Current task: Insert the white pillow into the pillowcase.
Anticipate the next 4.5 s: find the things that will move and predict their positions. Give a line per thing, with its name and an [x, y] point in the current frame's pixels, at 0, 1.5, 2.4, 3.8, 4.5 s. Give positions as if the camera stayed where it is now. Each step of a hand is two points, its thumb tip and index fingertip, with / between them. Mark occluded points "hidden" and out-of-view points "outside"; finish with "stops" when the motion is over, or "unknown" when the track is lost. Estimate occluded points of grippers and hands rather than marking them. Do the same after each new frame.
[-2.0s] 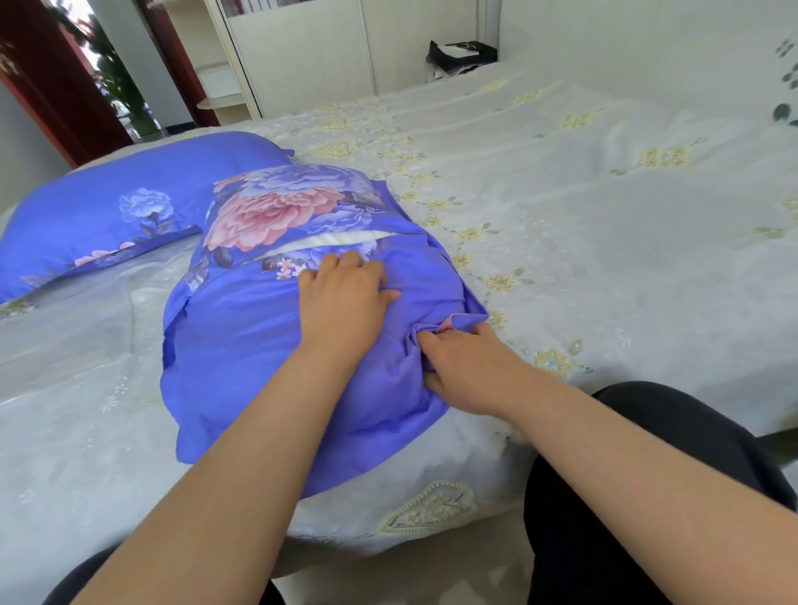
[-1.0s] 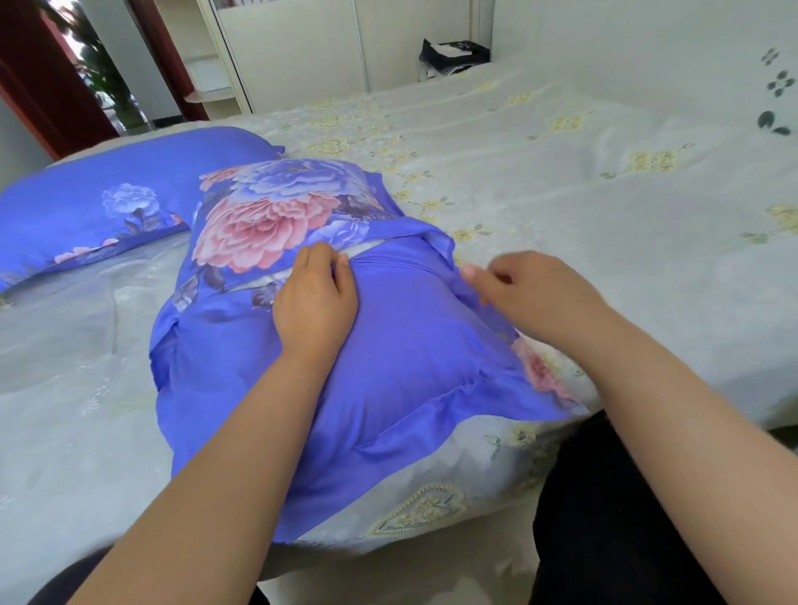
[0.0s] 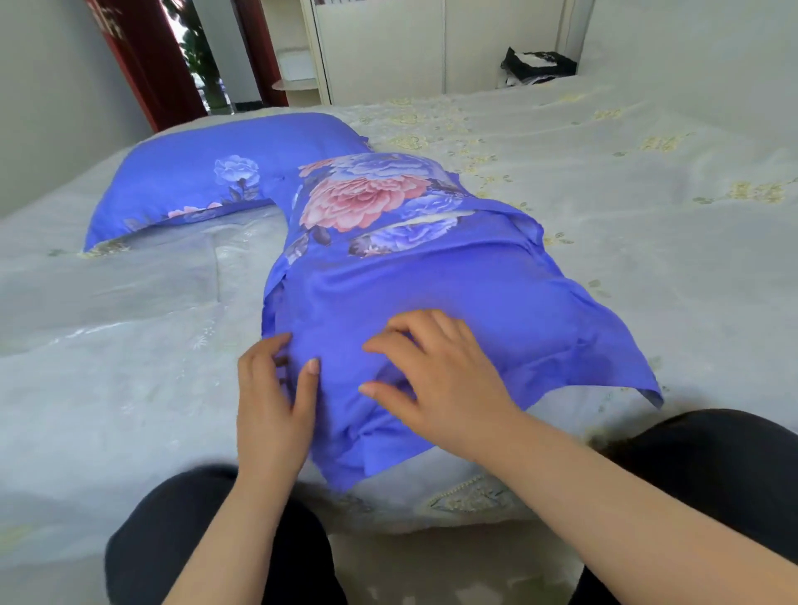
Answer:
pillow in purple floral pillowcase: [418, 281] [394, 277] [373, 286] [363, 287] [386, 300]
left hand: [315, 354]/[294, 334] [376, 363]/[346, 342] [329, 422]/[338, 412] [235, 343]/[254, 349] [395, 309]/[359, 234]
right hand: [379, 376]/[382, 341] [365, 292]/[378, 301] [356, 209]/[368, 215] [336, 210]/[341, 200] [418, 304]/[419, 288]

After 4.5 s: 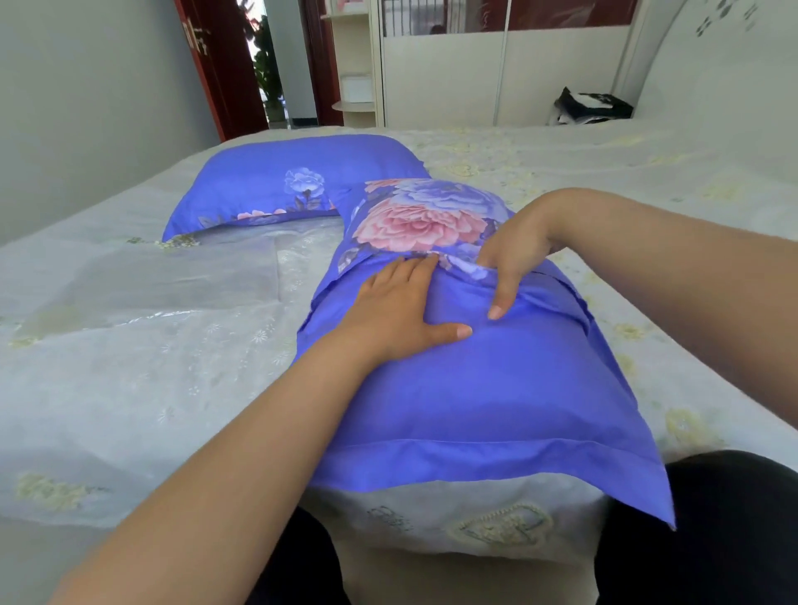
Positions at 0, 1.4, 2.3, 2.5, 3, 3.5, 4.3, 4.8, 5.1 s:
pillow in purple floral pillowcase: [455, 318] [452, 287] [448, 286] [449, 288] [445, 293] [443, 291] [452, 289] [454, 298] [464, 290]
left hand: [465, 327]/[436, 254] [392, 239]/[385, 235] [394, 235]/[379, 230] [357, 252]/[357, 249] [350, 256]/[344, 253] [325, 267]/[330, 265] [344, 234]/[340, 240] [320, 323]/[324, 325] [413, 232]/[407, 203]
right hand: [489, 325]/[486, 311] [542, 225]/[534, 220] [521, 226]/[517, 215] [522, 232]/[515, 227] [541, 235]/[536, 236] [560, 247]/[556, 246] [561, 221]/[561, 212] [587, 311]/[576, 309] [499, 216]/[491, 198]

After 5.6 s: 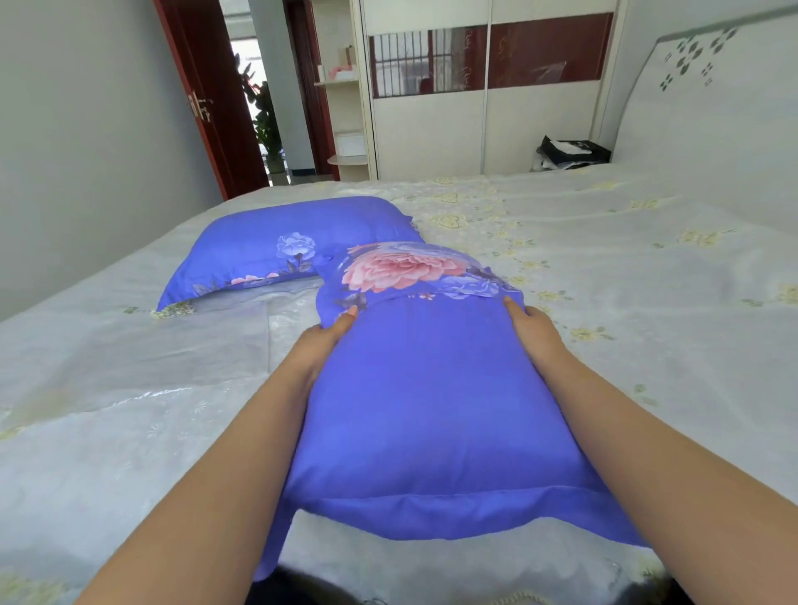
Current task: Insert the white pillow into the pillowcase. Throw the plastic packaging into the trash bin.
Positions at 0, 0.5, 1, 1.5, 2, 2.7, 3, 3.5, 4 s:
pillow in purple floral pillowcase: [430, 355] [388, 191] [527, 285] [508, 292] [432, 305] stops
clear plastic packaging bag: [156, 358] [156, 358] [156, 358] [156, 358] [145, 355] [165, 420] [131, 457] [145, 491] outside
left hand: [356, 303]/[355, 320] [462, 143]/[447, 127] [429, 362]/[434, 329] [345, 371]/[352, 350] [181, 395]/[185, 380] [59, 466]/[71, 506] [22, 519]/[23, 549] [64, 556]/[64, 552] outside
right hand: [505, 295]/[498, 310] [444, 189]/[422, 193] [485, 314]/[480, 286] [410, 374]/[403, 382] [324, 412]/[318, 423] [257, 407]/[280, 351] [244, 406]/[248, 424] [237, 441]/[243, 446] [144, 484]/[141, 491]

